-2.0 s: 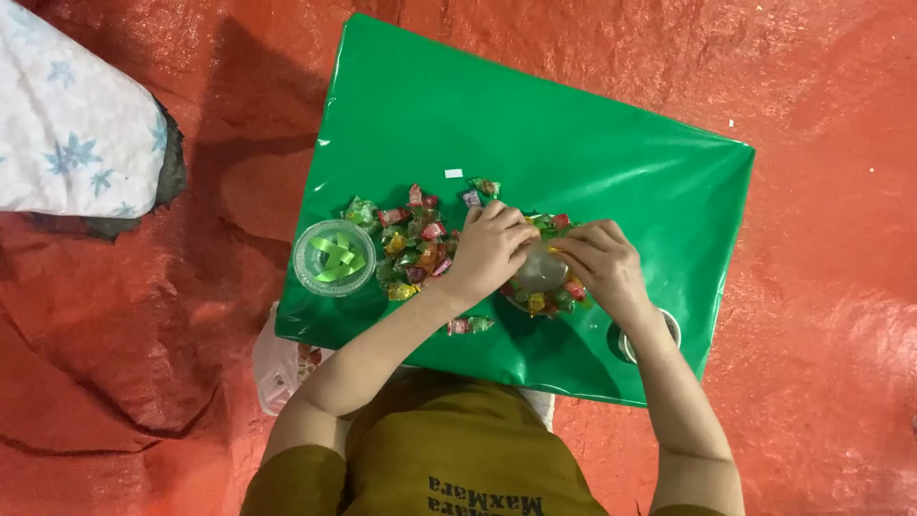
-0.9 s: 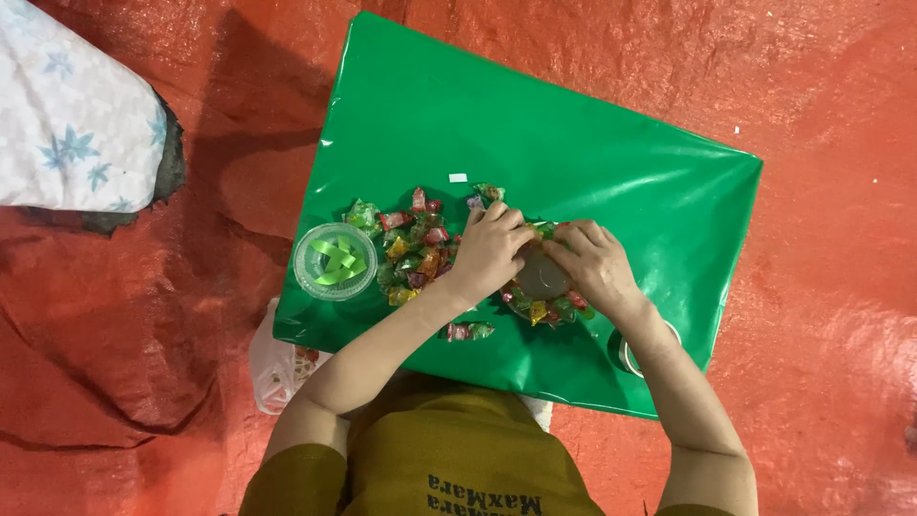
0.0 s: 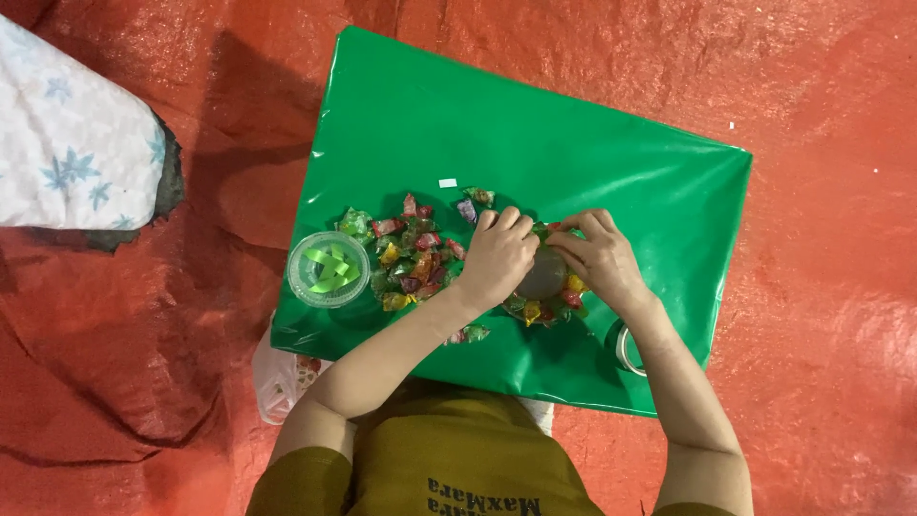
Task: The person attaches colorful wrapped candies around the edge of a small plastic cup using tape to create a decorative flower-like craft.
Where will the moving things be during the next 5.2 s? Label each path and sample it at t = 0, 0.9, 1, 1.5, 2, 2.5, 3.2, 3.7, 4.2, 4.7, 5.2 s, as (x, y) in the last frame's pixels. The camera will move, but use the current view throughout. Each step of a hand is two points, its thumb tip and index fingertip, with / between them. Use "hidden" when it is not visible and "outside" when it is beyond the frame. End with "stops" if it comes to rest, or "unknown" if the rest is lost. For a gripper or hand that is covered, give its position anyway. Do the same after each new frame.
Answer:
red wrapped candy: (456, 337) (456, 337) (456, 337) (456, 337) (456, 337) (456, 337) (456, 337) (455, 341) (455, 345) (528, 336) (527, 266)
left hand: (532, 237)/(525, 237) (528, 242)/(521, 256) (531, 245)/(525, 254) (487, 234)/(479, 218) (412, 241)/(402, 231) (396, 272)/(389, 261) (410, 314)/(412, 304) (453, 338)/(445, 335) (461, 357)/(459, 348) (493, 347)/(492, 328) (515, 230)/(523, 233)
right hand: (553, 247)/(549, 242) (557, 249)/(553, 238) (558, 248)/(553, 235) (549, 257)/(546, 245) (559, 264)/(559, 250) (405, 314)/(407, 299) (479, 334)/(476, 329) (475, 348)/(482, 328) (469, 345)/(468, 342) (529, 341)/(531, 339) (546, 270)/(533, 267)

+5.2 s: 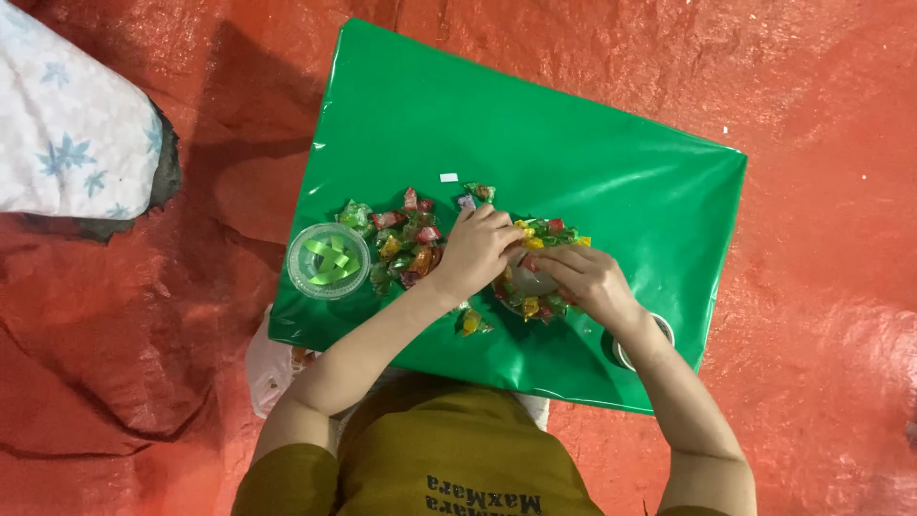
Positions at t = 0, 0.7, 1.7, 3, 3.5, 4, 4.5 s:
yellow wrapped candy: (415, 317) (415, 317) (415, 317) (415, 317) (427, 334) (520, 331) (479, 341)
left hand: (517, 226)/(524, 230) (523, 247)/(516, 234) (529, 258)/(521, 248) (420, 294)/(420, 281) (420, 342)/(423, 330) (481, 329)/(489, 306) (443, 299)/(443, 295)
right hand: (547, 266)/(534, 263) (540, 257)/(531, 255) (543, 243)/(542, 242) (468, 339)/(472, 314) (444, 342)/(445, 322) (525, 338)/(527, 331) (487, 348)/(487, 340)

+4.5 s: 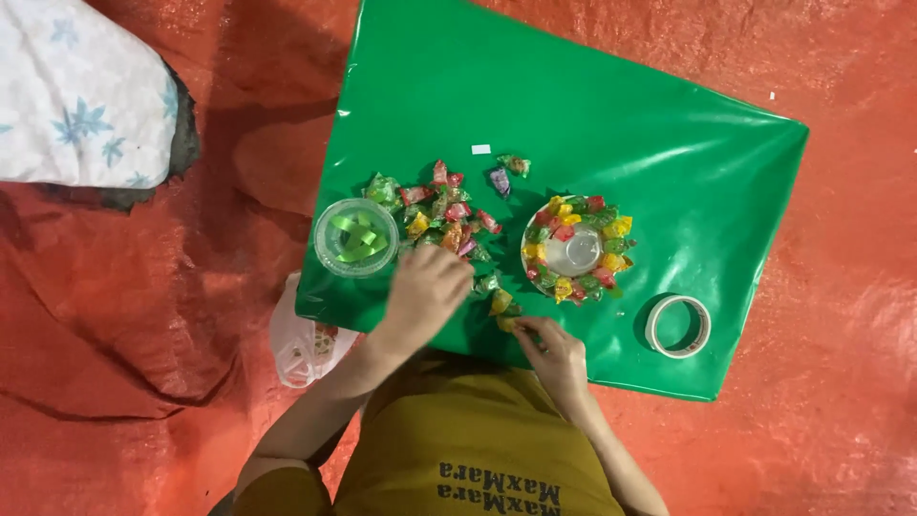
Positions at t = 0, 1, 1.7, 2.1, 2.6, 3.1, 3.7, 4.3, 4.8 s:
green wrapped candy: (486, 285) (545, 323) (561, 252) (552, 241) stops
left hand: (473, 280)/(473, 276) (538, 328)/(555, 296) (536, 226)/(539, 226) (545, 238)/(538, 228) (543, 240)/(540, 232) (540, 240)/(540, 230) (533, 236)/(538, 231) (533, 241)/(536, 233) (536, 250)/(542, 228)
right hand: (515, 331)/(516, 323) (537, 339)/(548, 319) (559, 259)/(568, 243) (548, 245)/(558, 236) (545, 245)/(553, 240) (547, 250)/(555, 240) (560, 250)/(566, 226) (559, 249)/(558, 225) (567, 239)/(567, 227)

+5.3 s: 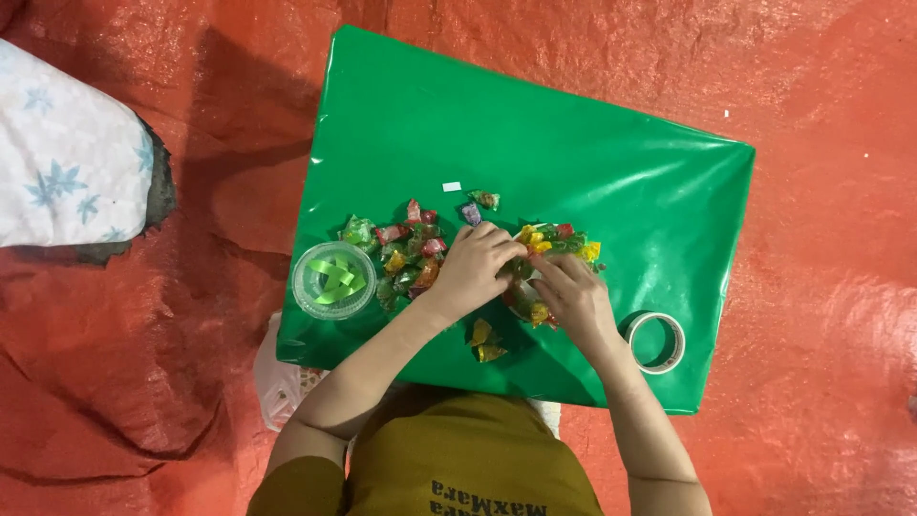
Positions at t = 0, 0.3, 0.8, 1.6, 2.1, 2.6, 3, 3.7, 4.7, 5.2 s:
green wrapped candy: (521, 268) (524, 271) (528, 273) (533, 312) (510, 321) (499, 338) (498, 335) (499, 336) (528, 355) (573, 302)
left hand: (509, 273)/(520, 255) (515, 273)/(519, 257) (517, 274)/(517, 256) (533, 332)/(539, 300) (499, 334)/(508, 308) (488, 351)/(492, 332) (488, 351)/(489, 334) (493, 355)/(496, 336) (509, 370)/(520, 364) (530, 267)/(543, 255)
right hand: (534, 279)/(529, 262) (540, 282)/(534, 274) (540, 275)/(539, 274) (550, 301)/(548, 296) (525, 322)/(528, 318) (521, 324)/(513, 330) (510, 328)/(511, 324) (514, 324)/(506, 329) (523, 367)/(525, 338) (571, 312)/(581, 296)

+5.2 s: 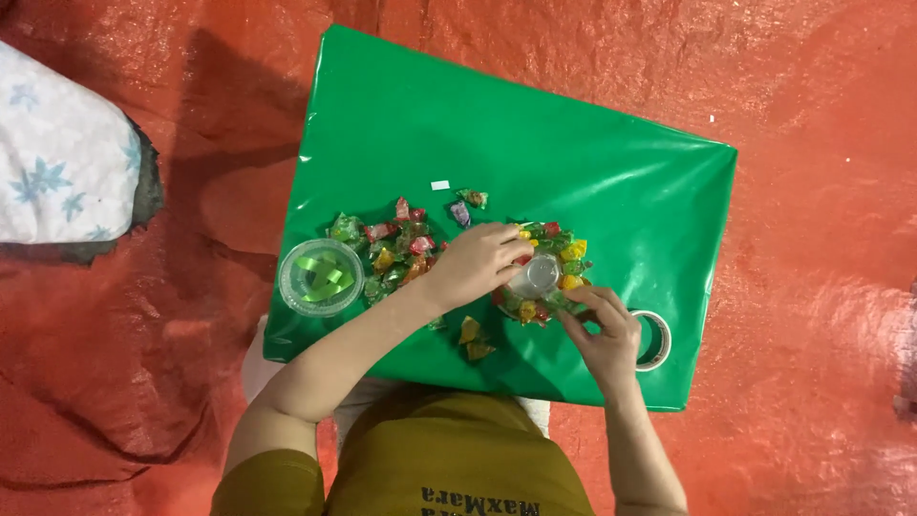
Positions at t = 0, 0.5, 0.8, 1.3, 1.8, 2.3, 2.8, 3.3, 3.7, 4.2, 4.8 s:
green wrapped candy: (560, 300) (538, 274) (537, 275) (520, 269) (516, 268) (517, 268) (517, 267) (514, 262) (517, 265) (514, 265) (524, 260)
right hand: (558, 310)/(567, 293) (543, 279)/(538, 268) (541, 287)/(547, 273) (521, 275)/(527, 262) (520, 274)/(524, 265) (520, 277)/(528, 273) (522, 277)/(530, 272) (522, 280)/(534, 258) (527, 278)/(530, 253) (537, 266)/(531, 257) (536, 273)/(535, 254)

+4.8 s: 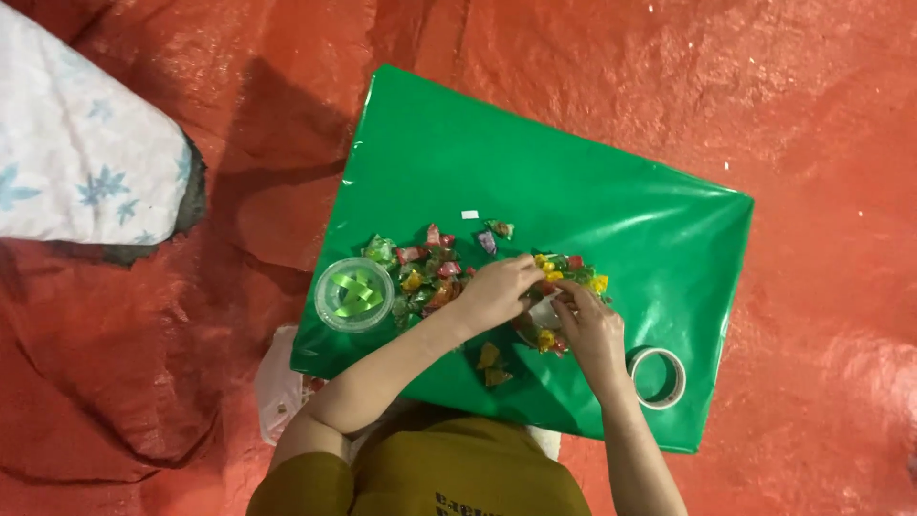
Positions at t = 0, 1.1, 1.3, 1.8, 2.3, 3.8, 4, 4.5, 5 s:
green wrapped candy: (455, 341) (455, 341) (455, 341) (455, 341) (455, 341) (469, 341) (464, 358) (470, 382) (439, 345)
left hand: (530, 301)/(541, 286) (534, 296)/(535, 290) (535, 295)/(534, 290) (488, 259)/(490, 249) (405, 291)/(406, 266) (458, 364)/(462, 348) (455, 373)/(462, 365) (462, 388)/(469, 386) (428, 357)/(428, 335)
right hand: (554, 303)/(555, 284) (550, 294)/(552, 292) (551, 294)/(553, 294) (572, 319)/(574, 310) (483, 375)/(482, 360) (479, 350)/(472, 332) (471, 357)/(464, 348) (483, 375)/(470, 372) (499, 380)/(507, 356)

